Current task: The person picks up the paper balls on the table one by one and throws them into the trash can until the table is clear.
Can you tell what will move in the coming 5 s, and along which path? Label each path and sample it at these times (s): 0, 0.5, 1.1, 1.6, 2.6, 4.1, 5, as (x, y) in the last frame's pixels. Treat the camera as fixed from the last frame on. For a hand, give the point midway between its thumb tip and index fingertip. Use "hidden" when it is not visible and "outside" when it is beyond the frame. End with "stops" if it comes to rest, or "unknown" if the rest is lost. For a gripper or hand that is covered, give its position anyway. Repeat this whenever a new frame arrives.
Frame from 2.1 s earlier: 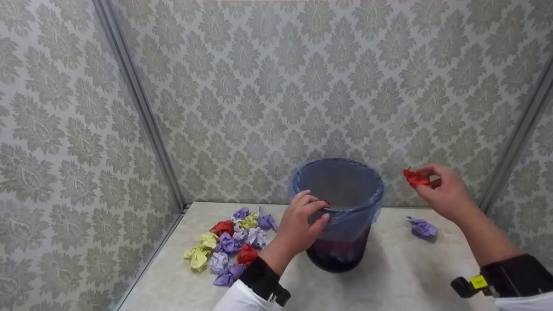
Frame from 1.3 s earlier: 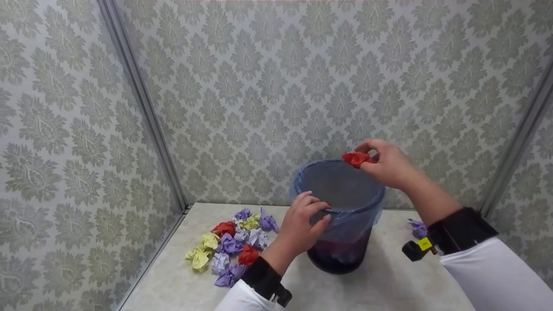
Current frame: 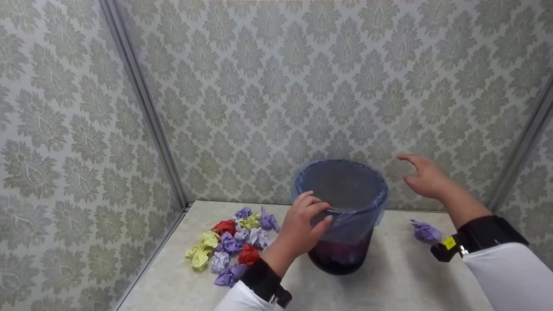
purple paper ball: (426, 232) (426, 232) (418, 234) (411, 243) (398, 147) hidden hidden
right hand: (395, 165) (427, 217) (413, 237) (410, 244) (394, 148) (347, 209) (349, 215)

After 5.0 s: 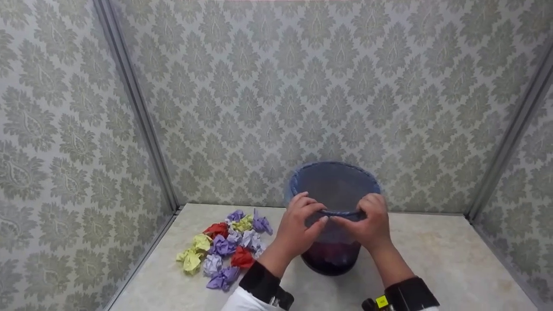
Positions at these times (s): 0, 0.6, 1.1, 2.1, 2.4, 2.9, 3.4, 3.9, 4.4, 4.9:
yellow paper ball: (189, 260) (189, 260) (189, 260) (189, 260) (190, 260) (192, 259) (191, 258) (191, 263) (191, 271) (204, 233)
left hand: (321, 212) (322, 212) (321, 215) (224, 227) (199, 244) (195, 263) (190, 269) (187, 263) (187, 270) (203, 232)

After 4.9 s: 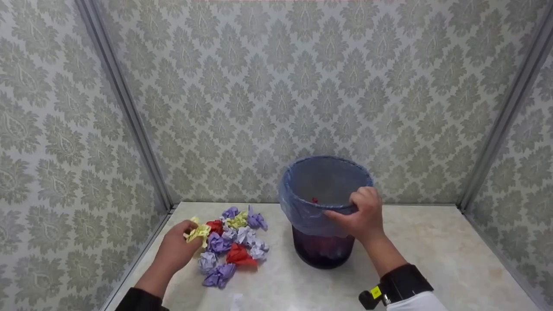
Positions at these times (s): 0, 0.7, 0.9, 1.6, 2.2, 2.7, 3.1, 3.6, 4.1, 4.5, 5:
yellow paper ball: (197, 232) (253, 153) (265, 145) (315, 160) (320, 176) (333, 205) hidden hidden hidden hidden hidden
left hand: (197, 230) (250, 158) (261, 149) (310, 162) (316, 178) (310, 174) (276, 191) (237, 238) (228, 263) (226, 270) (221, 275)

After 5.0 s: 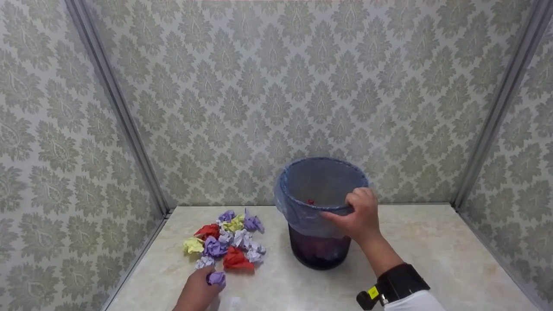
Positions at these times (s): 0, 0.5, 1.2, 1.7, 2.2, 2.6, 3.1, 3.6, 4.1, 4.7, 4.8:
purple paper ball: (216, 278) (215, 258) (237, 202) (261, 164) (301, 157) (316, 167) (317, 177) (329, 206) stops
left hand: (218, 278) (214, 258) (235, 203) (259, 166) (298, 158) (312, 168) (312, 179) (314, 179) (291, 182) (246, 215) (243, 224)

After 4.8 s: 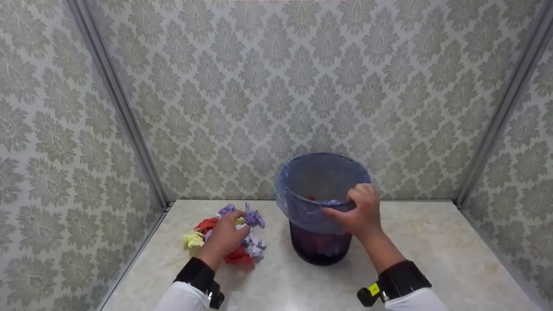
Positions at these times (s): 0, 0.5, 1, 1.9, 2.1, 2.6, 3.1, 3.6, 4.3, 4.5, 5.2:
red paper ball: (239, 256) (244, 255) (244, 261) (239, 263) (239, 262) (238, 262) (225, 230) (216, 195) (250, 142) (262, 137) (313, 148)
left hand: (244, 219) (241, 249) (240, 259) (239, 267) (237, 266) (239, 261) (224, 228) (216, 194) (242, 143) (256, 137) (309, 146)

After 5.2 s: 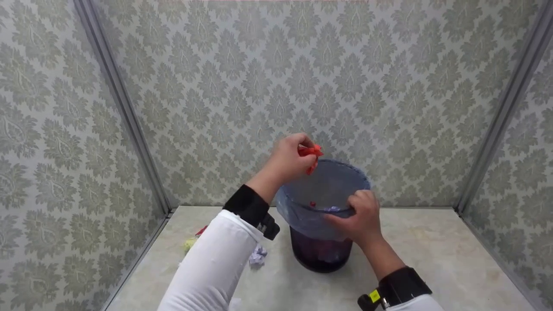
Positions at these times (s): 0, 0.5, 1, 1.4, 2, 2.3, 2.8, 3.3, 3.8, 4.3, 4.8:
red paper ball: (311, 154) (324, 174) hidden hidden hidden hidden hidden hidden hidden hidden hidden
pale lavender paper ball: (203, 274) (203, 274) (203, 274) (203, 274) (203, 274) (203, 274) (208, 271) (204, 273) (204, 276) (202, 263) (202, 224)
left hand: (309, 153) (319, 171) (306, 172) (268, 181) (215, 232) (206, 254) (207, 271) (203, 276) (203, 280) (203, 266) (206, 225)

